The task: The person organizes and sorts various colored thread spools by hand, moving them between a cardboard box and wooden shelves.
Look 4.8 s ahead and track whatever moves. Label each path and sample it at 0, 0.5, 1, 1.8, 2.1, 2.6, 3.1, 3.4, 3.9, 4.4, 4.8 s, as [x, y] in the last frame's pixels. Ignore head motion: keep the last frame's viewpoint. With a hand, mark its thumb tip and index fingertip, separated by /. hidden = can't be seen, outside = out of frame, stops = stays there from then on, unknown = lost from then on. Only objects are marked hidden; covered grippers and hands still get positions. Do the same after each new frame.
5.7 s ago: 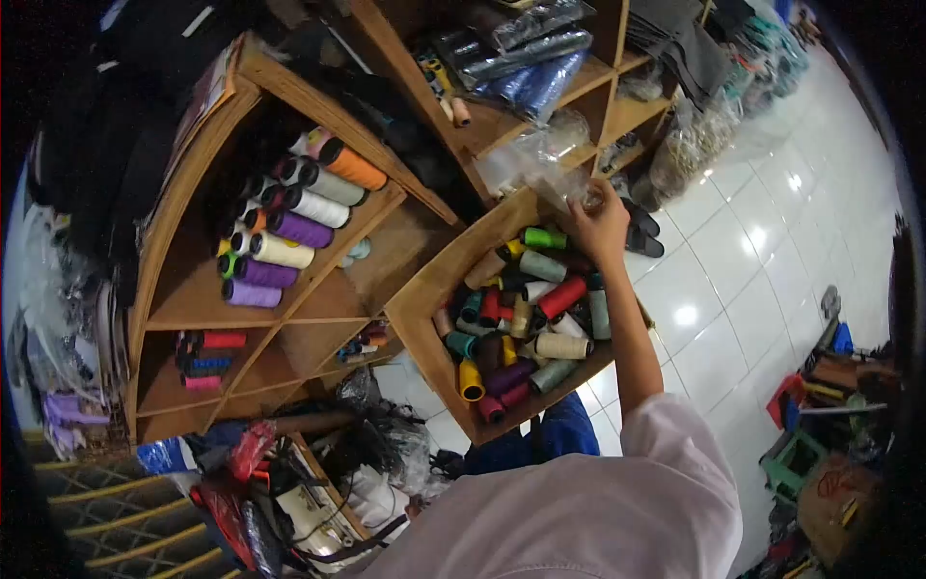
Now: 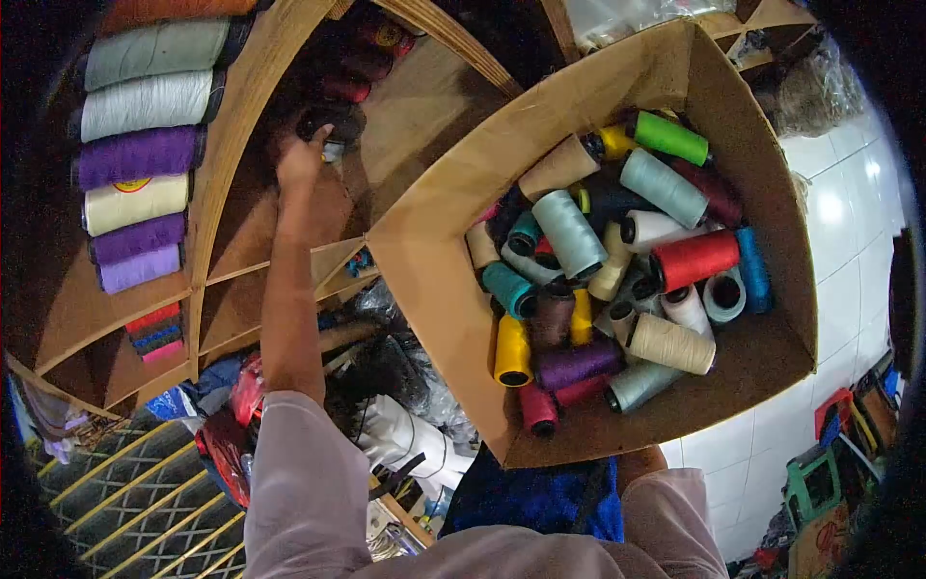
cardboard box of thread spools: hidden hidden [607, 236] [609, 272] [610, 274] [610, 265] [606, 285] [604, 319] [606, 286] stops
cream thread spool: [671, 345] [671, 345] [671, 345] [671, 345] [671, 345] [671, 345] [671, 345] [656, 340] [650, 301] [665, 297] [701, 294]
pink thread spool: [538, 410] [538, 410] [538, 410] [538, 410] [538, 410] [538, 410] [543, 451] [547, 448] [557, 372] [584, 412] [573, 410]
left hand: [330, 127]/[301, 111] [332, 125]/[294, 113] [420, 387]/[397, 359] [516, 414]/[467, 397] [523, 428]/[492, 409] [542, 400]/[537, 401] [556, 483]/[534, 448] [524, 475]/[504, 436] [539, 414]/[503, 397] [573, 474]/[549, 459] [559, 461]/[530, 459]

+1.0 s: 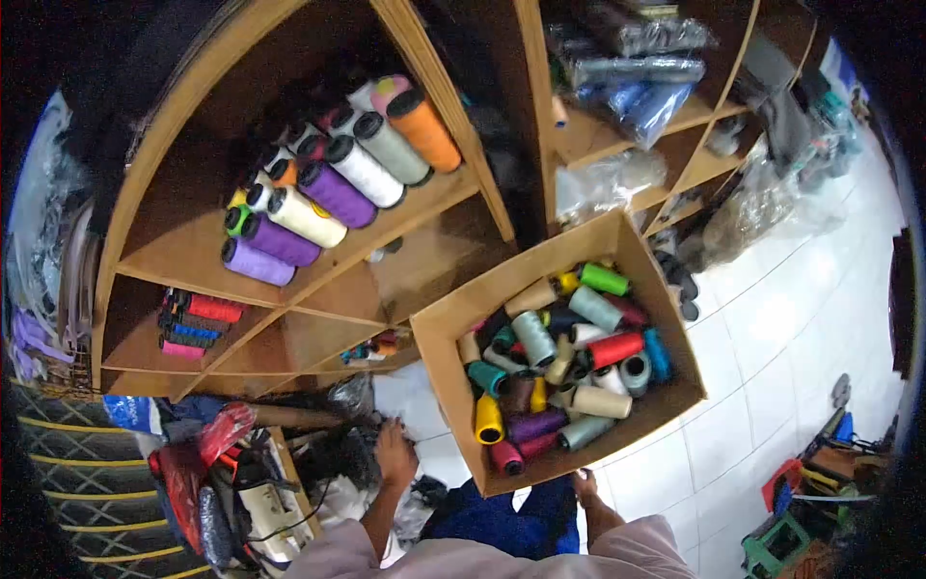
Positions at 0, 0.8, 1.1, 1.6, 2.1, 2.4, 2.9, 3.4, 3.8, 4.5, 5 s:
cream thread spool: [600, 402] [600, 402] [600, 402] [600, 402] [600, 402] [591, 399] [588, 389] [597, 379] [619, 368] [639, 362] [627, 370]
pink thread spool: [506, 457] [506, 457] [506, 457] [506, 457] [518, 470] [523, 459] [525, 420] [546, 436] [540, 430] [502, 368] [502, 368]
left hand: [410, 445]/[397, 418] [497, 448]/[469, 425] [502, 457]/[483, 439] [511, 451]/[506, 454] [529, 490]/[511, 468] [510, 473]/[495, 448] [515, 442]/[488, 436] [544, 471]/[525, 469] [537, 450]/[521, 440] [583, 442]/[560, 418] [581, 433]/[562, 415]
right hand: [571, 470]/[581, 469] [677, 363]/[686, 336] [683, 362]/[684, 338] [687, 365]/[686, 342] [686, 369]/[696, 336] [582, 442]/[574, 402] [588, 414]/[584, 376] [613, 378]/[605, 377] [642, 386]/[631, 373] [654, 376]/[639, 359] [640, 392]/[625, 371]

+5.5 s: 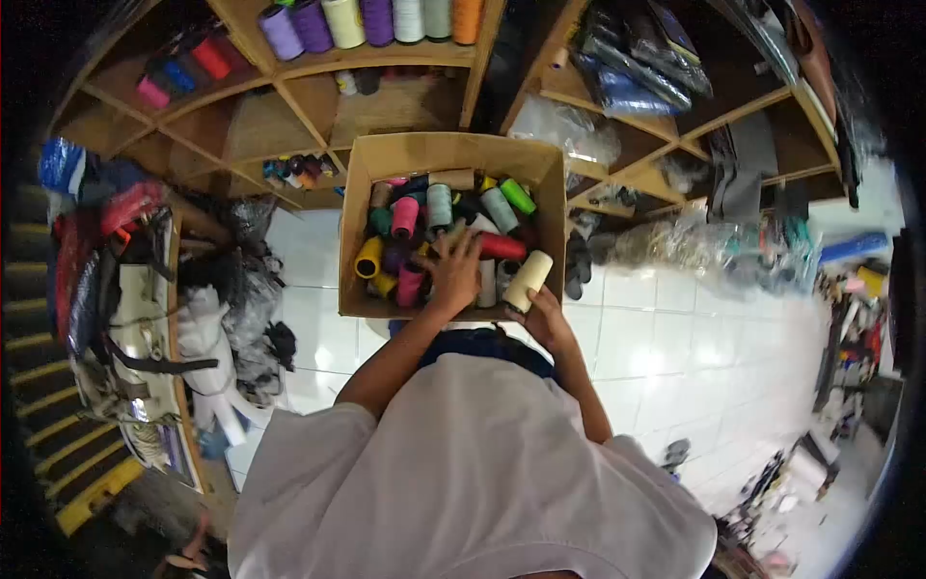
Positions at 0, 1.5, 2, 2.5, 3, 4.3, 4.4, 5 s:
cardboard box of thread spools: [453, 229] [401, 224] [395, 224] [398, 226] [401, 230] [431, 246] stops
cream thread spool: [528, 281] [392, 90] [394, 77] [390, 75] [393, 72] [386, 77] stops
red thread spool: [501, 248] [375, 275] [373, 269] [376, 271] [376, 267] [376, 319] [373, 329] [396, 339]
left hand: [474, 271]/[478, 235] [384, 271]/[365, 262] [382, 265]/[364, 262] [384, 268]/[369, 261] [381, 268]/[367, 259] [348, 297]/[395, 283] [340, 308]/[389, 295] [356, 325]/[354, 318]
right hand: [532, 290]/[521, 276] [392, 105]/[398, 78] [390, 95]/[411, 71] [387, 84]/[405, 74] [390, 95]/[410, 78] [385, 338]/[390, 291] [388, 336]/[382, 308] [411, 347]/[403, 306]

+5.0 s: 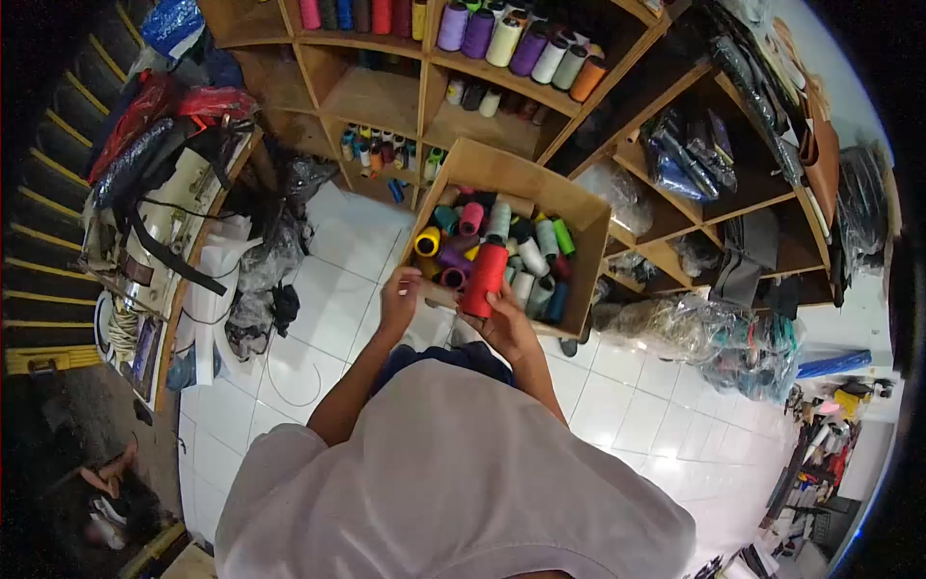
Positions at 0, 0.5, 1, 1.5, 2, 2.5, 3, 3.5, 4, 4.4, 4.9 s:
cardboard box of thread spools: [503, 240] [507, 236] [485, 226] [480, 218] [481, 220] [478, 221] [478, 225] [486, 232] [507, 235] [515, 238] [515, 238]
red thread spool: [485, 279] [537, 200] [510, 117] stops
left hand: [418, 279]/[419, 273] [426, 274]/[395, 267] [424, 259]/[399, 267] [426, 258]/[395, 262] [429, 262]/[393, 268] [426, 257]/[393, 268] [428, 262]/[393, 268] [430, 272]/[394, 268] [433, 274]/[399, 261] [472, 257]/[451, 229] [512, 259]/[512, 257]
right hand: [491, 292]/[483, 266] [527, 218]/[538, 191] [497, 126]/[513, 109] [499, 120]/[512, 112] [503, 125]/[520, 127] [496, 117]/[511, 119] [498, 119]/[510, 117] [500, 134]/[505, 123] [541, 238]/[554, 228] [534, 239]/[561, 230] [515, 270]/[525, 245]

